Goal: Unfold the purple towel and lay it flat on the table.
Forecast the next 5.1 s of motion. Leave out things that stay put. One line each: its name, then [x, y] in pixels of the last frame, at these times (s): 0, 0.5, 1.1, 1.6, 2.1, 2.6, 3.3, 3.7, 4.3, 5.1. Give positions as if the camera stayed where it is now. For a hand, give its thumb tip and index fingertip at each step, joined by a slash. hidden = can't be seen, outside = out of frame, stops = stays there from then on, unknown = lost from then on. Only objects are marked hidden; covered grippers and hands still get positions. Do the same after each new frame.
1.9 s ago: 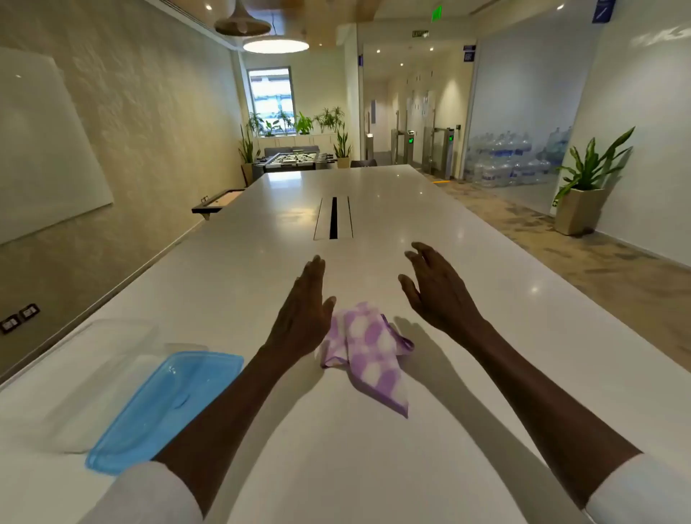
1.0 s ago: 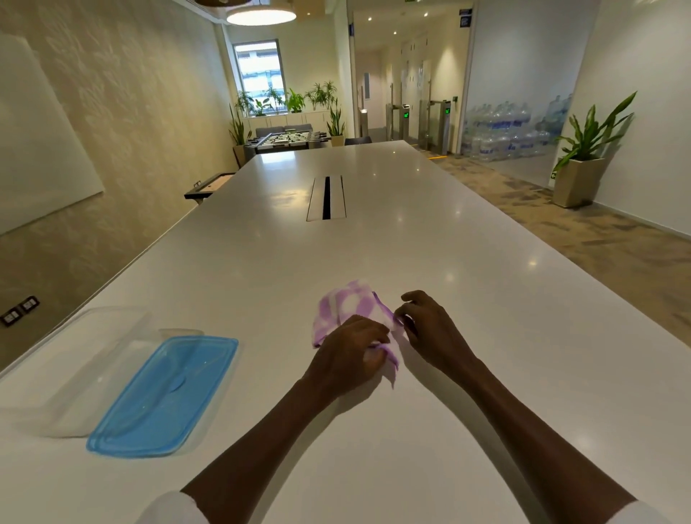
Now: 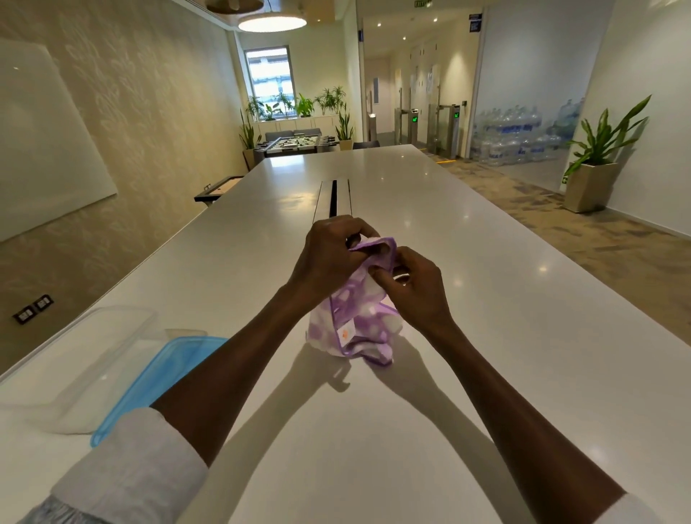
purple and white patterned towel: [358, 308] [360, 289] [363, 264] [351, 242] [338, 215] [343, 229] [346, 316] stops
left hand: [379, 243]/[373, 236] [353, 248]/[345, 241] [301, 237]/[281, 242] [251, 162]/[258, 147] [210, 75]/[193, 41] [203, 65]/[195, 49] [298, 224]/[292, 221] [305, 251]/[306, 251] [314, 278]/[315, 272] [336, 304]/[330, 285]
right hand: [373, 267]/[380, 257] [388, 212]/[376, 205] [420, 172]/[410, 168] [438, 112]/[434, 112] [441, 66]/[437, 57] [445, 52]/[432, 72] [406, 225]/[404, 227] [390, 257]/[387, 254] [375, 275]/[384, 260] [359, 304]/[366, 282]

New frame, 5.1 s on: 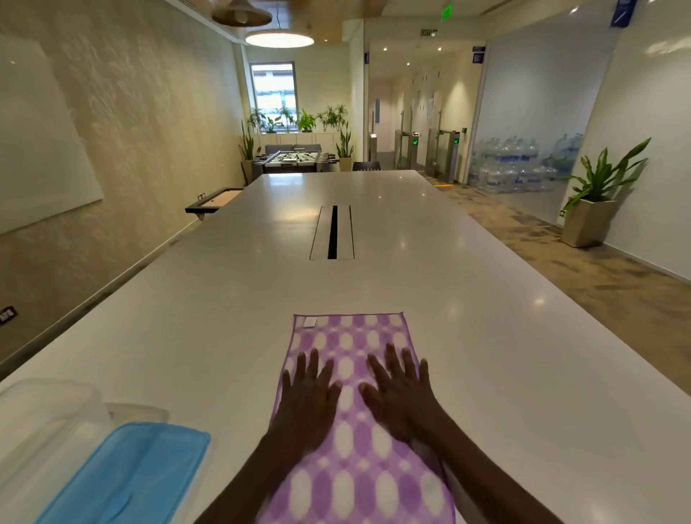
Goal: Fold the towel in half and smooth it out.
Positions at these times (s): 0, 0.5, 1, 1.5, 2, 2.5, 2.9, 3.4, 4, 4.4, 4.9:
purple and white patterned towel: [351, 405] [352, 423] [347, 439] [349, 447] [352, 444] [353, 436] [359, 448] [383, 522] stops
left hand: [335, 382]/[329, 353] [335, 441]/[323, 397] outside/[344, 458] outside outside [312, 504]/[327, 495] [265, 485]/[274, 491] [234, 449]/[231, 472] [287, 428]/[289, 439] [290, 433]/[289, 442] [295, 438]/[289, 440]
right hand: [364, 384]/[372, 351] [362, 449]/[366, 395] outside/[384, 496] outside outside [436, 514]/[421, 508] [484, 485]/[469, 483] [540, 442]/[526, 461] [454, 416]/[452, 431] [445, 426]/[443, 437] [448, 428]/[447, 434]

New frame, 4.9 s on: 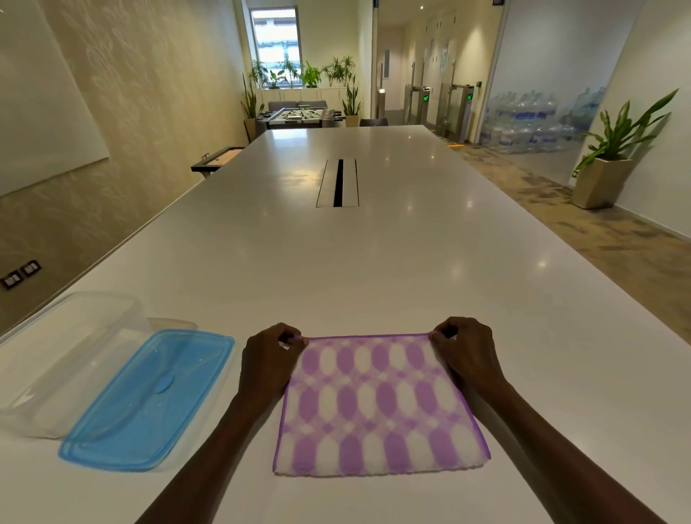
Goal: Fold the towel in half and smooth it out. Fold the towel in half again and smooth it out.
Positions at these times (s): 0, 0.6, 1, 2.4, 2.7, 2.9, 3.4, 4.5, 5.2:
purple and white patterned towel: [376, 403] [371, 402] [364, 402] [376, 379] [374, 380] [373, 382] [362, 377] [334, 367] [325, 373]
left hand: [306, 340]/[301, 342] [312, 333]/[301, 318] [350, 366]/[332, 332] [374, 379]/[364, 344] [412, 387]/[401, 346] [417, 390]/[402, 352] [400, 339]/[416, 355] [304, 323]/[305, 331] [304, 313]/[297, 305]
right hand: [436, 335]/[435, 339] [427, 329]/[429, 319] [375, 371]/[393, 332] [403, 379]/[430, 345] [434, 407]/[474, 387] [450, 409]/[470, 404] [413, 365]/[411, 350] [290, 409]/[280, 383] [324, 371]/[317, 359]

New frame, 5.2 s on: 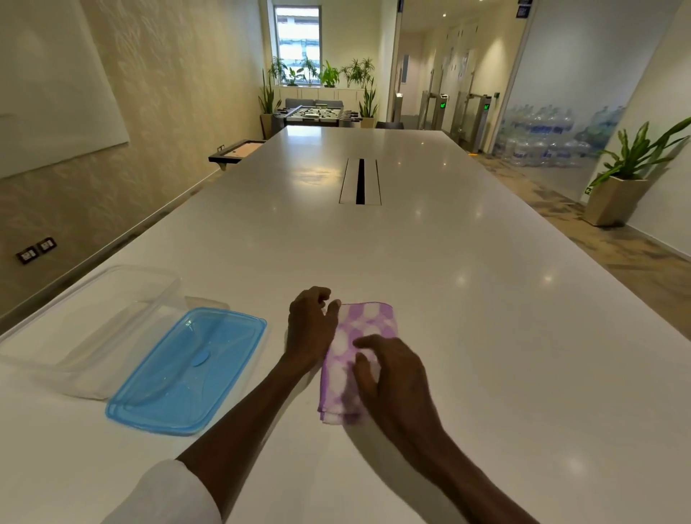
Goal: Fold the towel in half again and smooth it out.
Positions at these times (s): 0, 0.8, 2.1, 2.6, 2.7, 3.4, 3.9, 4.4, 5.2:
purple and white patterned towel: [357, 359] [360, 365] [361, 361] [361, 366] [362, 366] [364, 362] [367, 362] [363, 367] [366, 373]
left hand: [336, 301]/[330, 292] [352, 333]/[352, 308] [316, 335]/[319, 338] [339, 319]/[321, 344] [340, 323]/[322, 345] [334, 325]/[333, 317] [340, 322]/[340, 314] [357, 340]/[351, 315] [354, 338]/[340, 314]
right hand: [364, 353]/[356, 342] [370, 347]/[373, 318] [337, 402]/[346, 408] [360, 358]/[363, 365] [363, 357]/[364, 362] [349, 411]/[356, 410] [344, 422]/[356, 431] [368, 384]/[373, 346] [369, 347]/[372, 316]

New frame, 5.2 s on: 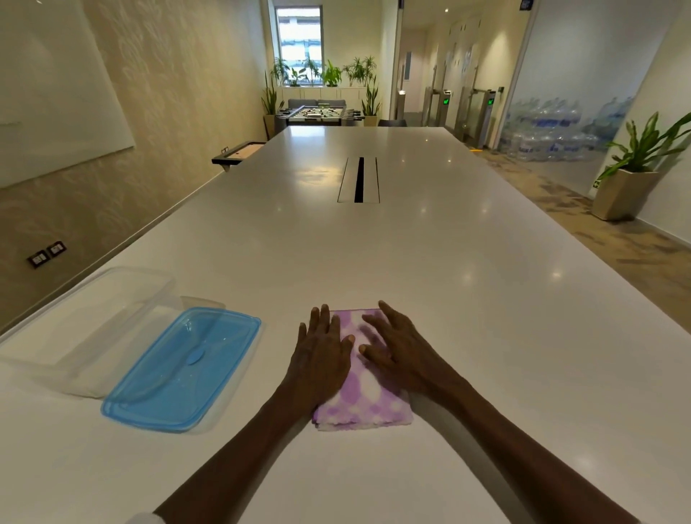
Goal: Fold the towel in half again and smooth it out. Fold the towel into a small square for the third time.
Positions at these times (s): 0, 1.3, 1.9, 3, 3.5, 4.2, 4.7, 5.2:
purple and white patterned towel: [360, 370] [375, 376] [387, 373] [376, 380] [384, 366] [379, 366] [400, 365] [397, 363]
left hand: [347, 334]/[334, 310] [357, 404]/[369, 382] [359, 333]/[343, 365] [356, 338]/[347, 338] [397, 366]/[374, 328] [386, 396]/[360, 306] [382, 325]/[382, 304] [383, 346]/[377, 318]
right hand: [361, 343]/[366, 312] [420, 376]/[417, 385] [419, 332]/[420, 350] [378, 372]/[372, 342] [388, 378]/[372, 338] [393, 366]/[401, 338] [421, 322]/[423, 298] [401, 350]/[405, 322]

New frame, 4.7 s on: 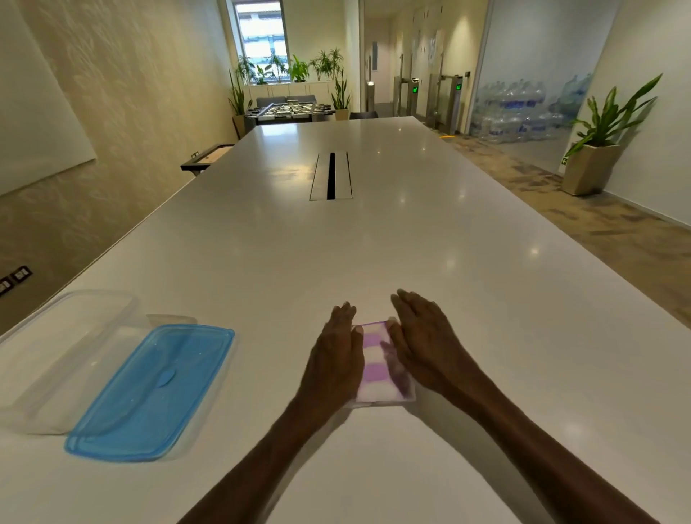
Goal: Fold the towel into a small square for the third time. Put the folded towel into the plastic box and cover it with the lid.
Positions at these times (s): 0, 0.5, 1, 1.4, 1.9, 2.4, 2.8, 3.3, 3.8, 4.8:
purple and white patterned towel: [377, 364] [375, 362] [369, 360] [374, 355] [328, 338] [156, 322] [31, 328] [32, 364] [49, 366] [49, 366]
left hand: [355, 326]/[354, 304] [360, 346]/[353, 318] [318, 329]/[324, 343] [353, 338]/[358, 344] [314, 335]/[317, 334] [133, 317]/[149, 321] outside outside/[6, 341] outside/[18, 335] [61, 286]/[77, 274]
right hand: [394, 319]/[394, 293] [377, 349]/[380, 319] [418, 344]/[421, 360] [406, 365]/[408, 370] [355, 333]/[352, 336] [179, 318]/[184, 320] [52, 315]/[96, 293] [50, 331]/[100, 289] [54, 322]/[63, 321] [218, 341]/[234, 337]

